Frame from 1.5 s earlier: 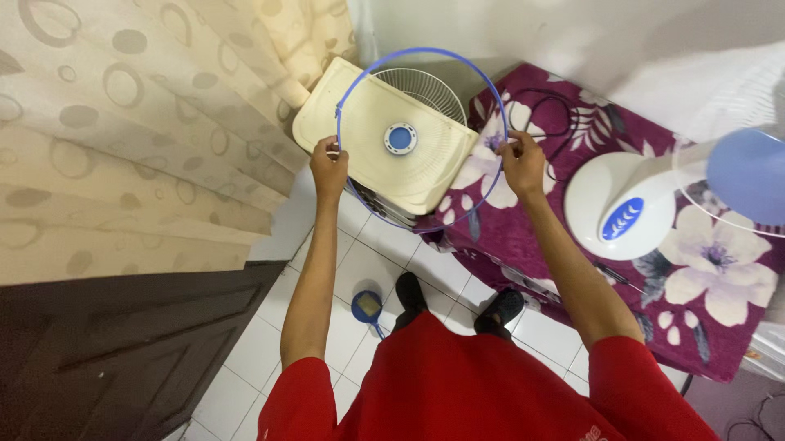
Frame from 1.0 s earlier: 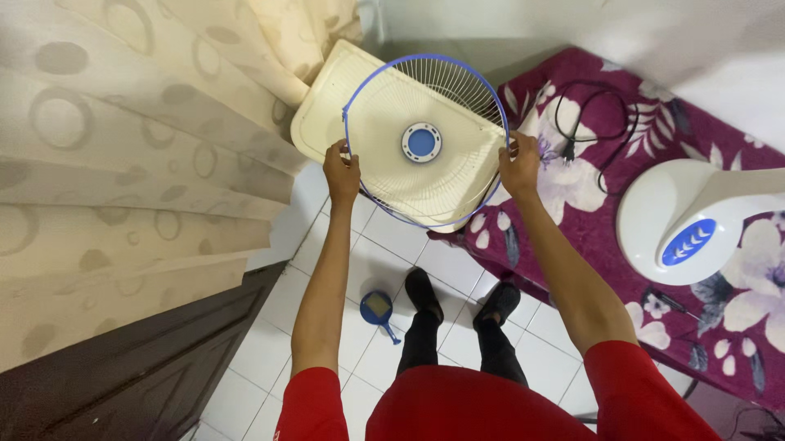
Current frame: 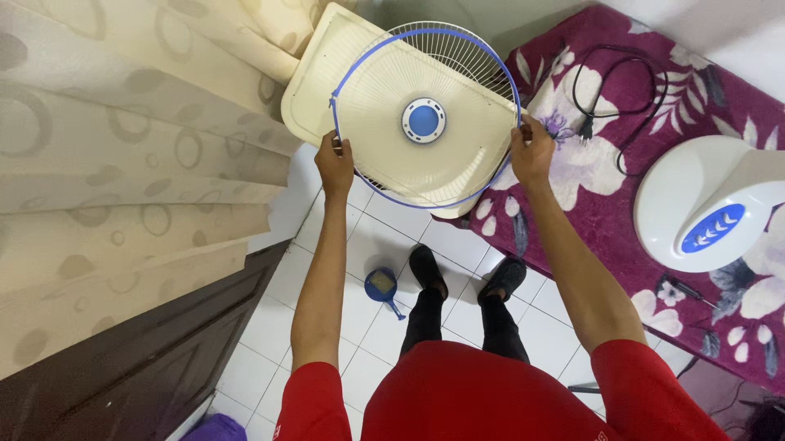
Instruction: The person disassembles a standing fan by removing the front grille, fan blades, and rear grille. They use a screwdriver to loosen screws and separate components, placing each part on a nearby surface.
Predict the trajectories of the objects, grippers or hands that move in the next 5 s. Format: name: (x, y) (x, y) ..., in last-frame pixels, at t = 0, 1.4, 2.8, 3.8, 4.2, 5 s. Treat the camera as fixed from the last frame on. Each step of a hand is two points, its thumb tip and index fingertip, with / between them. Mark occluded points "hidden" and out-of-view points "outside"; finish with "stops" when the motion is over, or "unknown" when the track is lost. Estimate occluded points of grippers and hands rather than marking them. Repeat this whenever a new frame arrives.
left hand: (346, 141)/(339, 132) (403, 162)/(375, 133) outside outside outside outside
right hand: (515, 129)/(521, 115) (498, 161)/(512, 140) outside outside outside outside

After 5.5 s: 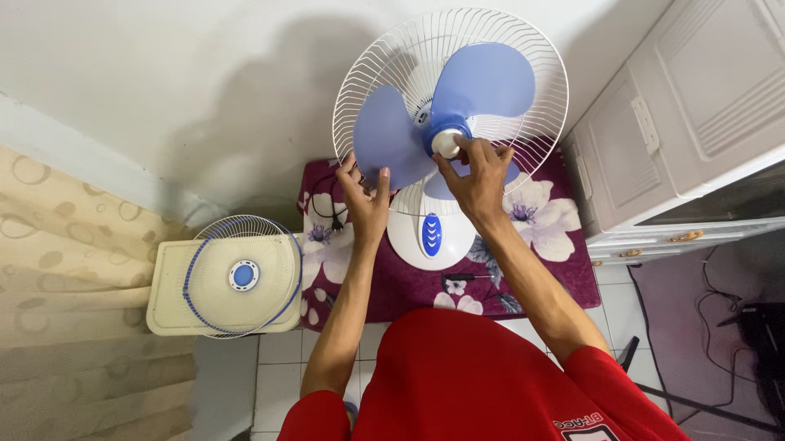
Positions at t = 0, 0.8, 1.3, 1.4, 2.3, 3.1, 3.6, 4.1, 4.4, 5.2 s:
left hand: (387, 168)/(355, 150) (410, 152)/(394, 131) (383, 151)/(370, 138) (384, 154)/(371, 145) (384, 164)/(362, 138) (381, 161)/(361, 134) (380, 159)/(362, 132) (381, 158)/(363, 131) stops
right hand: (435, 158)/(454, 139) (436, 147)/(461, 160) (436, 149)/(462, 155) (439, 145)/(463, 153) (435, 174)/(456, 174) (441, 163)/(457, 147) (448, 159)/(460, 157) (442, 164)/(459, 144) (443, 159)/(460, 149) (442, 166)/(455, 143)

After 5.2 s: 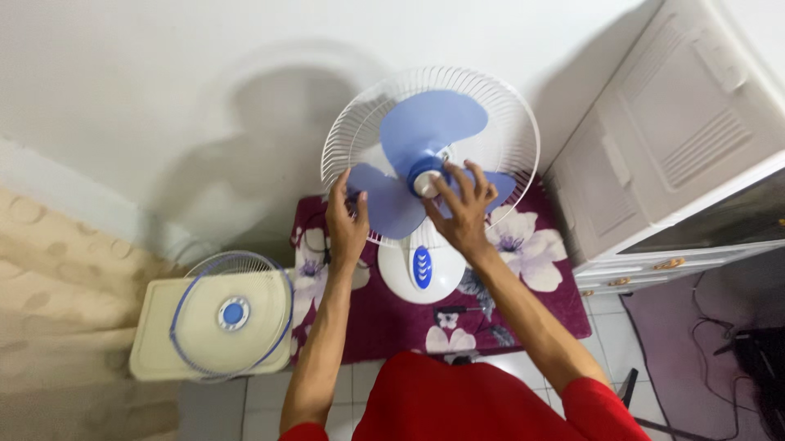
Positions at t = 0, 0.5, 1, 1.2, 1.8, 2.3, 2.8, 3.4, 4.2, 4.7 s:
white blade cap: (428, 184) (426, 186) (426, 186) (425, 185) (424, 184) (427, 183) (427, 185) (432, 242) (353, 337) (313, 326)
left hand: (366, 191)/(347, 168) (362, 194)/(345, 170) (363, 197)/(346, 173) (363, 197)/(346, 172) (363, 197)/(345, 173) (365, 197)/(347, 172) (366, 199)/(349, 173) (415, 249)/(402, 226) (351, 343)/(347, 332) (325, 333)/(313, 324)
right hand: (423, 202)/(433, 180) (421, 202)/(436, 181) (423, 202)/(431, 184) (421, 202)/(443, 196) (426, 201)/(428, 183) (415, 196)/(435, 182) (418, 199)/(433, 186) (440, 250)/(438, 233) (361, 349)/(359, 322) (328, 334)/(328, 319)

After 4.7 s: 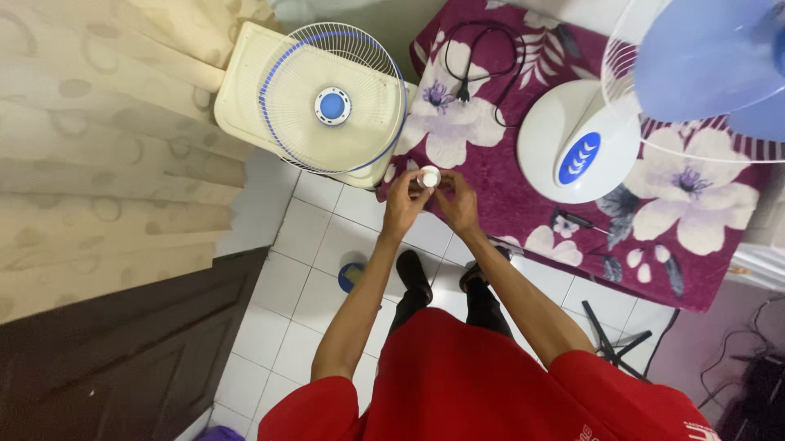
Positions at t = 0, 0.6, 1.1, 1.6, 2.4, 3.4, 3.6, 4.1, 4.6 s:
blue three-blade fan propeller: (754, 55) (754, 55) (754, 55) (754, 55) (754, 55) (718, 62) (713, 60) (714, 63) (704, 68)
white blade cap: (429, 178) (417, 161) (425, 176) (436, 196) stops
left hand: (433, 189)/(424, 172) (418, 170)/(411, 156) (463, 153)/(459, 139) (754, 165)/(777, 129) outside outside outside outside outside
right hand: (433, 190)/(440, 174) (424, 180)/(428, 162) (495, 184)/(502, 166) (762, 214)/(767, 194) outside outside outside outside outside

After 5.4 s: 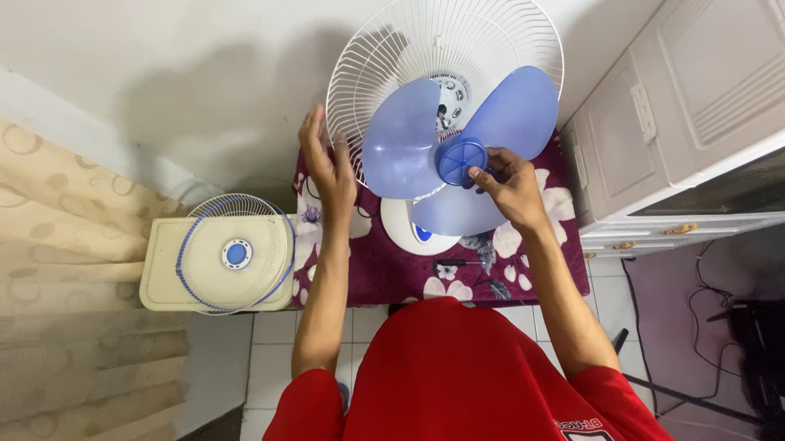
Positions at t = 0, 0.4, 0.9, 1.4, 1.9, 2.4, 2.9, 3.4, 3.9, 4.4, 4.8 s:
blue three-blade fan propeller: (461, 160) (466, 177) (460, 187) (429, 240) (327, 275) (231, 287) (215, 261) (223, 257) (210, 260) stops
left hand: (342, 134)/(316, 108) (410, 223)/(388, 196) (408, 235)/(381, 207) (370, 265)/(348, 247) (295, 333)/(270, 324) (219, 344)/(190, 339) (216, 307)/(190, 303) (225, 298)/(204, 295) (221, 297)/(191, 286) (254, 238)/(237, 209) (317, 158)/(277, 124)
right hand: (470, 171)/(473, 158) (474, 191)/(470, 188) (528, 199)/(546, 186) (498, 241)/(496, 229) (386, 271)/(387, 260) (283, 278)/(283, 261) (258, 252)/(256, 234) (257, 255)/(261, 236) (247, 276)/(243, 256) (354, 235)/(355, 220) (484, 162)/(490, 152)

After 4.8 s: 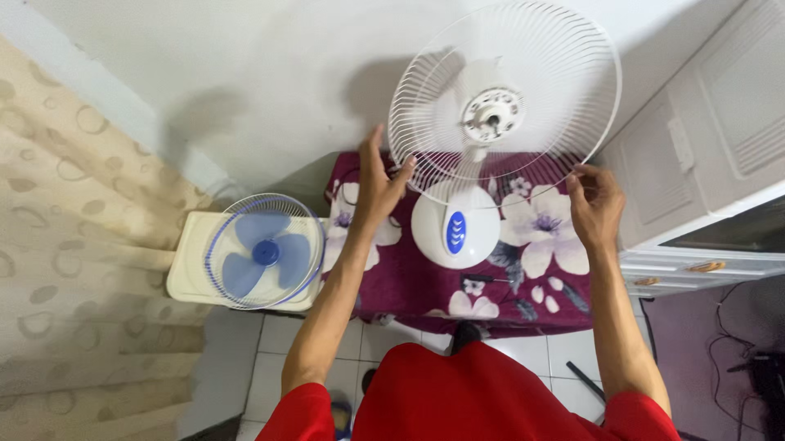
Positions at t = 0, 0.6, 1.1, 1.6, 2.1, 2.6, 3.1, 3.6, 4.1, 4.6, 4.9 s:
left hand: (414, 158)/(380, 124) (413, 120)/(409, 107) (399, 121)/(407, 109) (403, 118)/(395, 106) (496, 148)/(504, 108) (492, 143)/(499, 115) (507, 145)/(497, 120) (495, 148)/(494, 116) (465, 146)/(462, 121) (426, 113)/(414, 86) (414, 104)/(408, 67)
right hand: (571, 177)/(576, 169) (601, 128)/(595, 117) (613, 126)/(593, 123) (605, 127)/(588, 124) (591, 132)/(588, 122) (589, 135)/(588, 124) (594, 139)/(589, 127) (594, 140)/(588, 128) (510, 164)/(539, 129) (487, 146)/(503, 112) (487, 146)/(505, 116)

